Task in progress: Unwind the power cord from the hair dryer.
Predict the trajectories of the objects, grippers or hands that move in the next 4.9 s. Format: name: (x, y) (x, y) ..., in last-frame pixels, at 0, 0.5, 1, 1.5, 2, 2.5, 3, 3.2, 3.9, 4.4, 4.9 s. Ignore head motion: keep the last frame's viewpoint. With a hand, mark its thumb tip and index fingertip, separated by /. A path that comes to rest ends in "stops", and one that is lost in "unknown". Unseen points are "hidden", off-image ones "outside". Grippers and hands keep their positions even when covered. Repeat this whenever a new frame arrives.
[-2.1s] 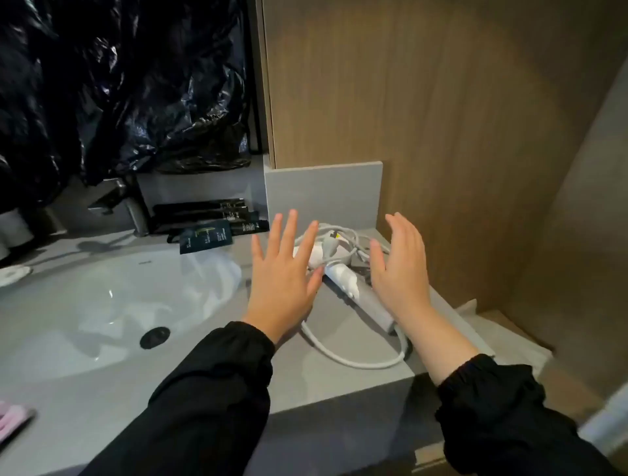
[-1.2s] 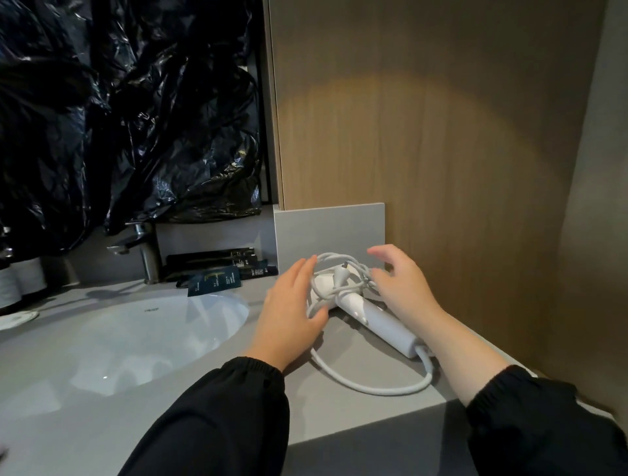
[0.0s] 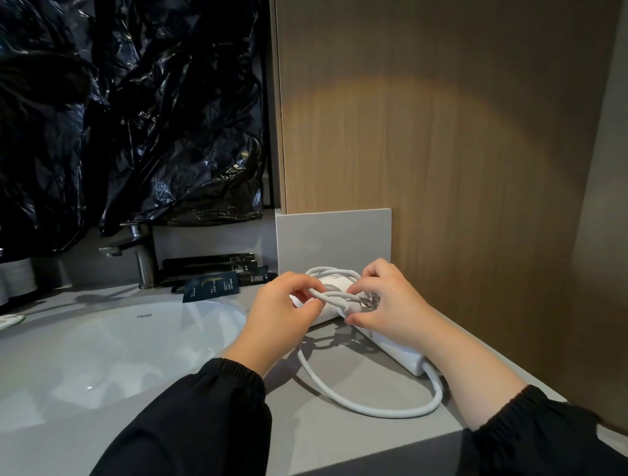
white power cord: (336, 296) (333, 290) (337, 287) (367, 275) (359, 295) (352, 308) (337, 269) (336, 268) (335, 276) (340, 271) (347, 266)
left hand: (317, 297)/(328, 295) (318, 292)/(324, 275) (319, 294)/(326, 257) (315, 288)/(311, 245) (337, 293)/(343, 246) (336, 290)/(335, 253) (315, 263)/(316, 259) (308, 260)/(317, 263) (313, 260)/(317, 258) (319, 267)/(325, 248) (326, 266)/(327, 263)
right hand: (338, 317)/(339, 294) (352, 307)/(349, 304) (347, 298)/(349, 303) (394, 267)/(380, 273) (402, 252)/(398, 260) (384, 272)/(362, 262) (364, 269)/(364, 269) (352, 288)/(354, 282) (357, 288)/(360, 292) (381, 267)/(375, 277) (376, 265)/(367, 264)

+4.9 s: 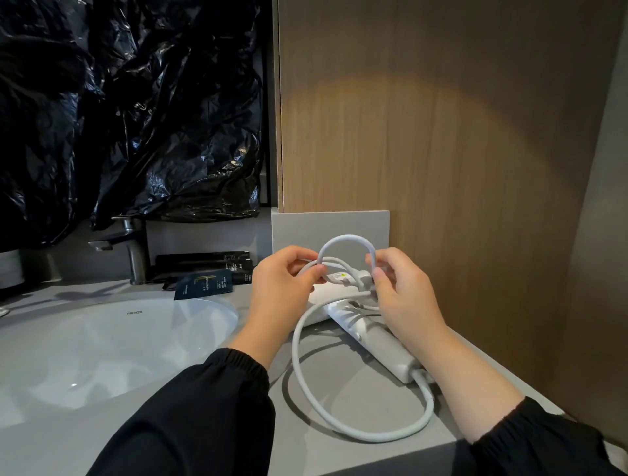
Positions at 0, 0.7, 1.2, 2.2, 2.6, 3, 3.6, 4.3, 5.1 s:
white power cord: (343, 267) (351, 280) (353, 280) (363, 301) (352, 286) (361, 293) (366, 300) (379, 296) (359, 324)
left hand: (321, 267)/(322, 264) (340, 289)/(348, 277) (343, 275)/(345, 293) (334, 314)/(348, 319) (323, 298)/(341, 299) (326, 304)/(342, 304) (338, 308)/(344, 300) (352, 281)/(363, 269) (344, 284)/(343, 298)
right hand: (373, 267)/(364, 266) (370, 257)/(371, 268) (410, 249)/(397, 260) (437, 283)/(444, 263) (380, 309)/(373, 301) (400, 281)/(418, 278) (385, 318)/(403, 288) (396, 262)/(394, 233) (362, 298)/(348, 269)

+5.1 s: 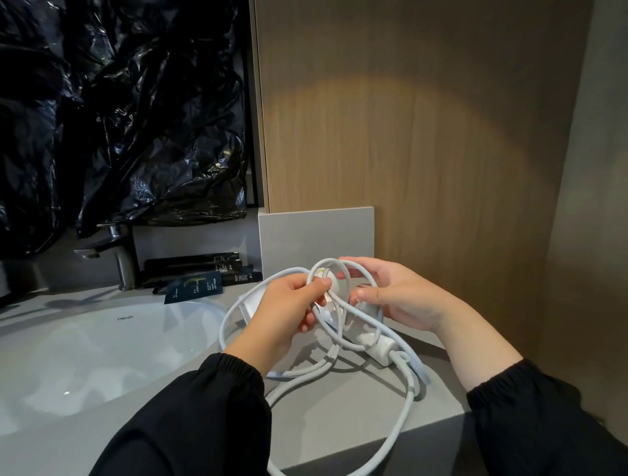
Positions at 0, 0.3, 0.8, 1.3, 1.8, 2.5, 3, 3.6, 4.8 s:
white power cord: (343, 319) (340, 314) (328, 307) (335, 328) (333, 324) (339, 327) (341, 331) (339, 332) (344, 302)
left hand: (328, 281)/(328, 294) (302, 269)/(307, 281) (292, 270)/(300, 278) (312, 277)/(315, 285) (315, 274)/(317, 283) (322, 272)/(328, 277) (320, 275)/(324, 281) (313, 273)/(318, 279) (287, 272)/(298, 277)
right hand: (346, 294)/(332, 267) (356, 274)/(345, 272) (380, 248)/(368, 267) (379, 264)/(358, 246) (352, 290)/(343, 284) (339, 285)/(330, 270) (349, 282)/(343, 283) (378, 239)/(333, 265) (403, 293)/(421, 257)

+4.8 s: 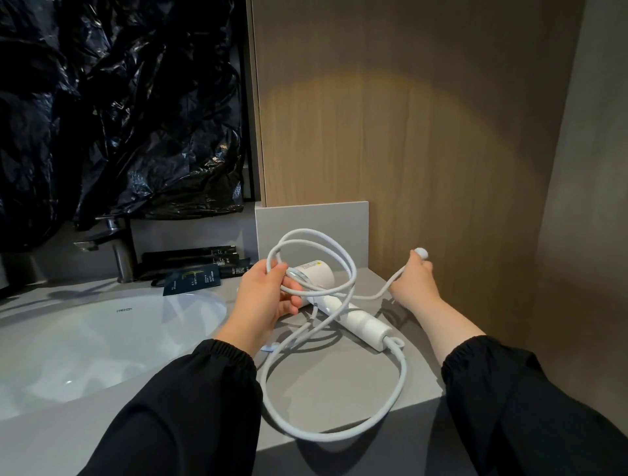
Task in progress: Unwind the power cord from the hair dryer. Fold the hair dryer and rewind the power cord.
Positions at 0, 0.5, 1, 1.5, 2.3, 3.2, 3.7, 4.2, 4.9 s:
white power cord: (339, 292) (336, 304) (342, 318) (340, 298) (331, 314) (351, 299) (394, 319) (325, 417) (318, 355)
left hand: (283, 264)/(294, 268) (292, 262)/(301, 269) (312, 269)/(318, 271) (282, 261)/(294, 260) (282, 260)/(294, 262) (313, 308)/(307, 329) (298, 306)/(298, 329) (306, 315)/(315, 321) (252, 303)/(268, 286)
right hand: (395, 285)/(413, 250) (379, 244)/(362, 248) (364, 245)/(329, 282) (409, 253)/(398, 245) (329, 305)/(326, 272) (432, 231)/(421, 234) (474, 332)/(468, 326) (331, 316)/(333, 331) (336, 314)/(345, 300)

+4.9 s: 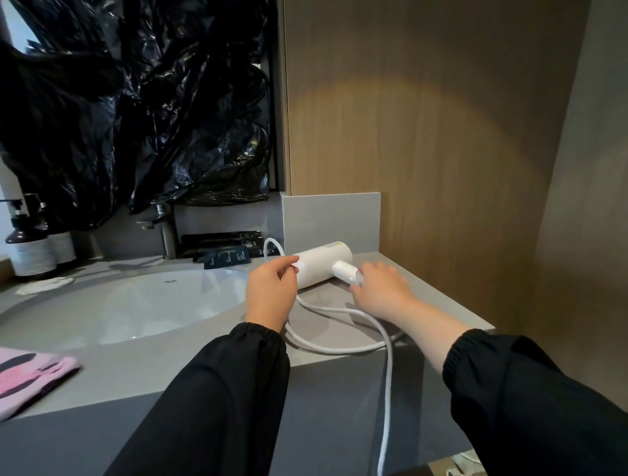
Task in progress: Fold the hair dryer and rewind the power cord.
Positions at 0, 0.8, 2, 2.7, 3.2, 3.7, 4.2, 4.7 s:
white hair dryer: (334, 267) (335, 265) (362, 262) (362, 262) (362, 262) (362, 262) (361, 261) (348, 258)
white power cord: (339, 311) (320, 318) (356, 396) (487, 281) (525, 333) (481, 416) (395, 309) (395, 309)
left hand: (286, 269)/(299, 257) (250, 290)/(269, 269) (302, 284)/(315, 279) (444, 344)/(450, 320) (390, 274)/(412, 285) (414, 300)/(423, 307) (341, 295)/(341, 271) (318, 274)/(321, 244)
right hand: (353, 282)/(360, 272) (372, 287)/(375, 280) (352, 335)/(356, 343) (451, 280)/(444, 282) (544, 299)/(521, 270) (513, 313)/(482, 299) (396, 287)/(400, 286) (365, 289)/(374, 283)

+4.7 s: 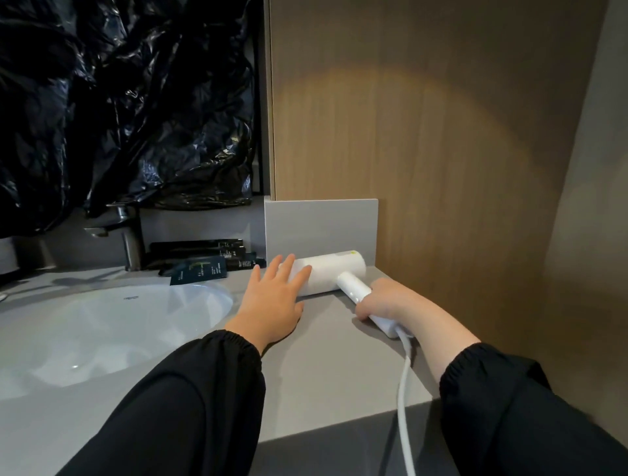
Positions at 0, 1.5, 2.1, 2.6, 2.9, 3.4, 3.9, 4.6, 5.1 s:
white hair dryer: (339, 276) (320, 242) (308, 251) (308, 252) (306, 241) (318, 250) (314, 244) (312, 263) (344, 284)
left hand: (303, 295)/(308, 259) (308, 260)/(293, 258) (307, 261)/(293, 268) (300, 253)/(293, 256) (298, 251)/(293, 247) (320, 253)/(307, 249) (313, 246)/(297, 243) (301, 248)/(263, 237) (329, 288)/(293, 239)
right hand: (360, 316)/(370, 307) (366, 272)/(380, 273) (350, 266)/(349, 275) (350, 260)/(346, 278) (350, 251)/(347, 269) (353, 247)/(346, 271) (349, 250)/(344, 260) (359, 257)/(360, 260) (401, 271)/(399, 284)

